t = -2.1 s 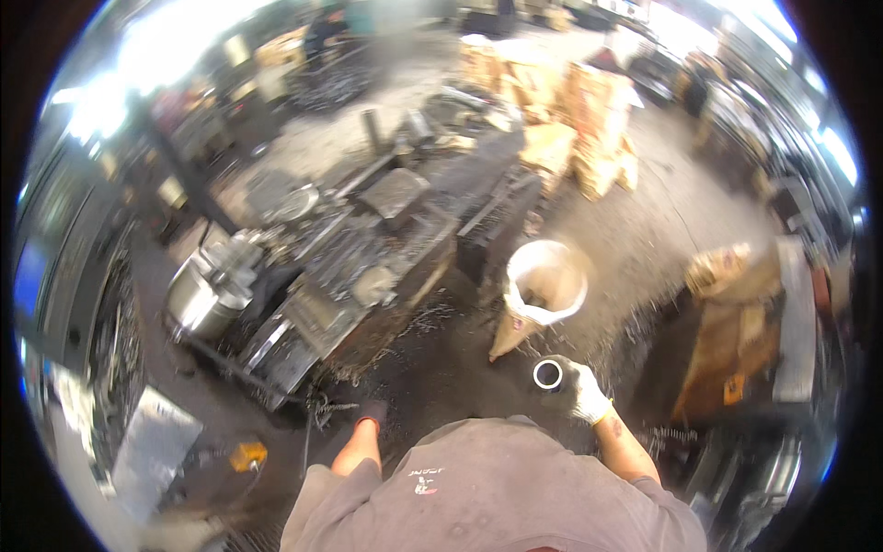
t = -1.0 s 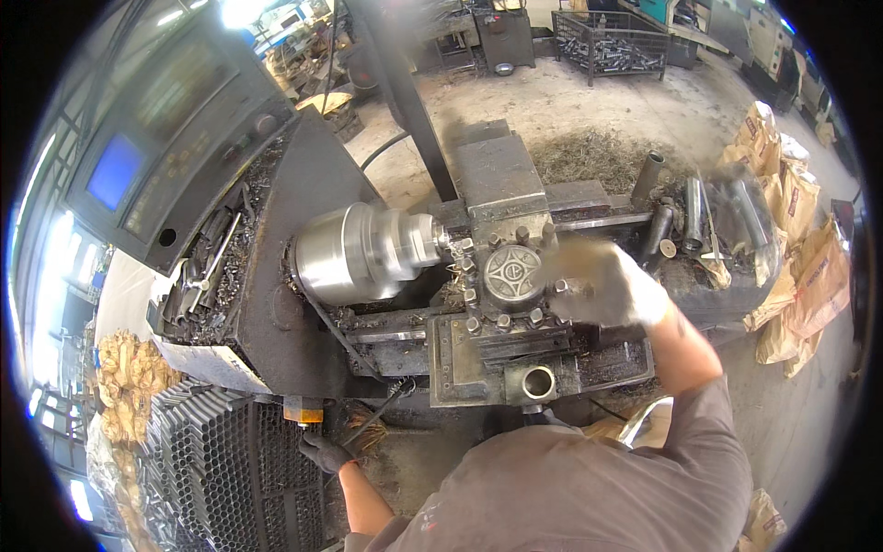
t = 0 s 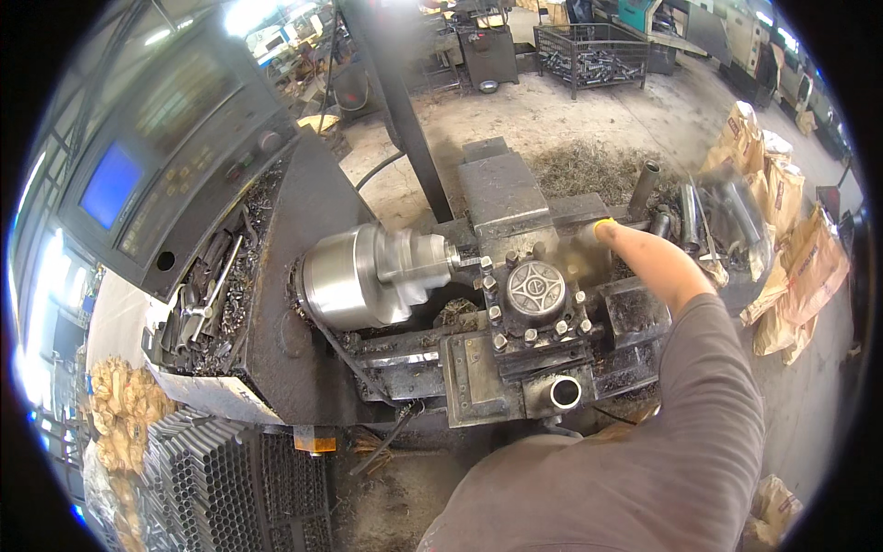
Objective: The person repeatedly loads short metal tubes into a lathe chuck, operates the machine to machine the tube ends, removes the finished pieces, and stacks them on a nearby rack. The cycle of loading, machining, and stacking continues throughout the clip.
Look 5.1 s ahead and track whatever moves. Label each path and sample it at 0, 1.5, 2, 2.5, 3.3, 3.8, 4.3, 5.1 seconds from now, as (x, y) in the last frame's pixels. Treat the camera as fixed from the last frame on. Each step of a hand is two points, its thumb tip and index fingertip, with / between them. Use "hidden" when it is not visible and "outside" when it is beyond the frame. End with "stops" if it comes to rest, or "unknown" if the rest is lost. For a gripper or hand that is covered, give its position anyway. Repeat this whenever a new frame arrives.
short steel tube: (559, 396) (559, 396) (559, 396) (492, 299) (480, 253) (452, 252) (452, 252) hidden
short steel tube: (454, 258) (668, 267) (667, 375) hidden hidden hidden hidden hidden
left hand: (445, 506)/(439, 508) (434, 466)/(431, 461) (442, 444)/(439, 439) (431, 469)/(432, 465) (332, 458)/(318, 448) (313, 455)/(323, 450) (268, 242)/(233, 216) outside
right hand: (578, 229)/(581, 221) (654, 295)/(657, 277) (642, 384)/(649, 348) (547, 300)/(534, 275) (514, 257)/(501, 243) (475, 246)/(458, 202) (595, 347)/(574, 328) (448, 487)/(437, 483)

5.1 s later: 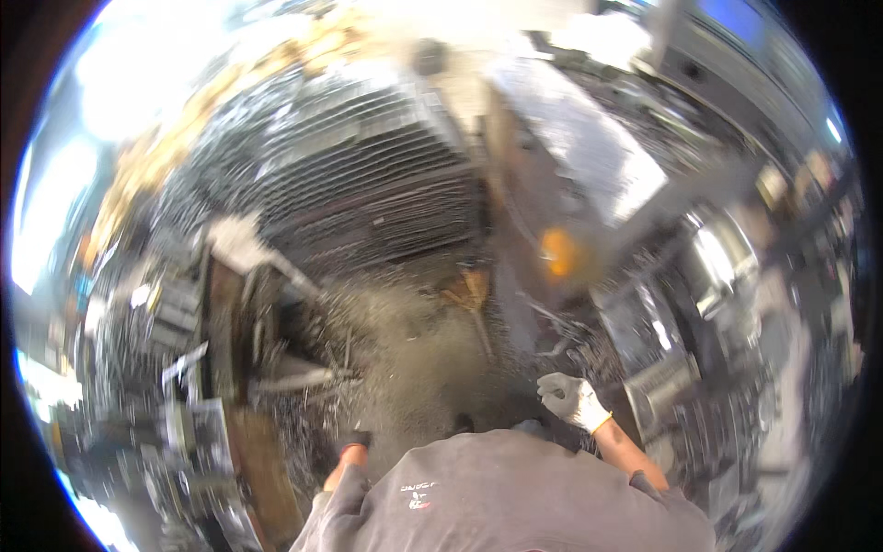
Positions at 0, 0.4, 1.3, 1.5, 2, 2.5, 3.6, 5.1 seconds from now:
short steel tube: hidden hidden (171, 511) (171, 511) (171, 511) (171, 511) (184, 508) (212, 496)
left hand: (378, 435)/(369, 434) (363, 514)/(352, 516) outside outside (239, 522)/(235, 530) (225, 491)/(231, 496) (209, 531)/(191, 534) (179, 477)/(181, 474)
right hand: (548, 396)/(543, 383) (503, 379)/(498, 375) (364, 382)/(367, 380) (340, 373)/(342, 375) (174, 389)/(169, 392) (155, 502)/(149, 504) (189, 509)/(186, 502) (154, 471)/(147, 477)

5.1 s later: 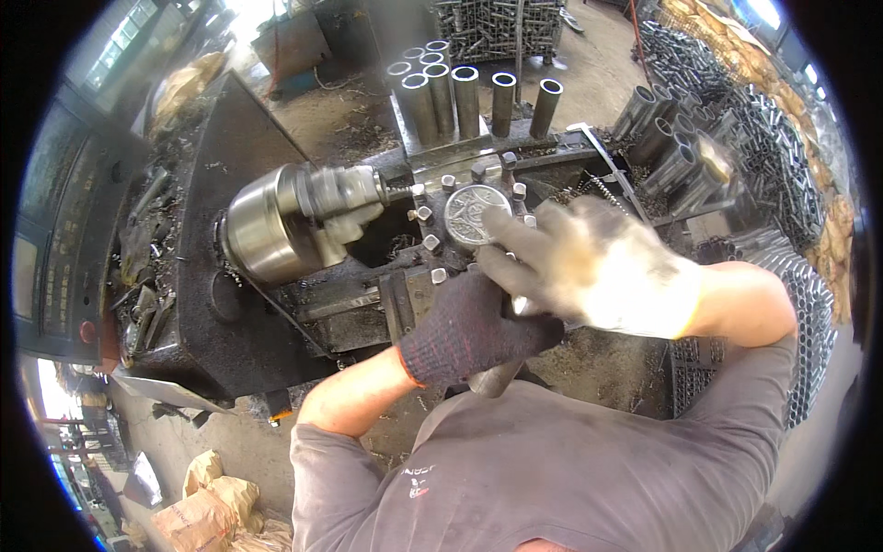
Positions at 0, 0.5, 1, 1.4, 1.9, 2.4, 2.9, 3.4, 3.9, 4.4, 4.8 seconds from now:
short steel tube: hidden (461, 75) (425, 167) (426, 189) (448, 177) (498, 131) (604, 142) (496, 375) (438, 496) outside outside
short steel tube: (501, 362) (361, 190) (383, 186) (383, 186) (383, 186) (383, 186) (383, 186) (383, 186) hidden hidden hidden
left hand: (544, 332)/(530, 300) (389, 201)/(385, 182) (334, 180)/(321, 167) (289, 431)/(305, 424) (272, 430)/(287, 433) (207, 415)/(190, 419) (109, 272)/(85, 265) (500, 402)/(469, 374) (482, 530)/(481, 533) (568, 508)/(567, 505) (600, 454)/(605, 443)
right hand: (544, 268)/(523, 245) (505, 117)/(507, 93) (471, 171)/(473, 155) (457, 198)/(460, 178) (388, 198)/(361, 169) (505, 155)/(507, 135) (587, 163)/(591, 131) (491, 426)/(470, 402) (455, 513)/(430, 502) outside outside

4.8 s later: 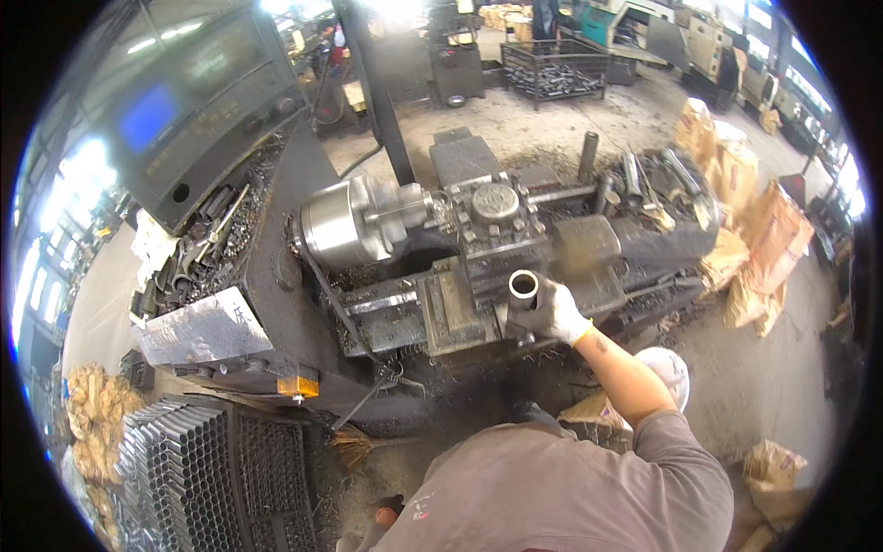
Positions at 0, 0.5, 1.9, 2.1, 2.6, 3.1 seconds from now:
left hand: (397, 492)/(390, 495) (298, 415)/(291, 423) (384, 438)/(380, 441) (384, 435)/(381, 435) (382, 388)/(375, 383) (434, 237)/(425, 201)
right hand: (512, 311)/(517, 283) (542, 230)/(533, 222) (501, 193)/(501, 191) (528, 157)/(528, 157) (479, 134)/(481, 135) (431, 225)/(439, 217)

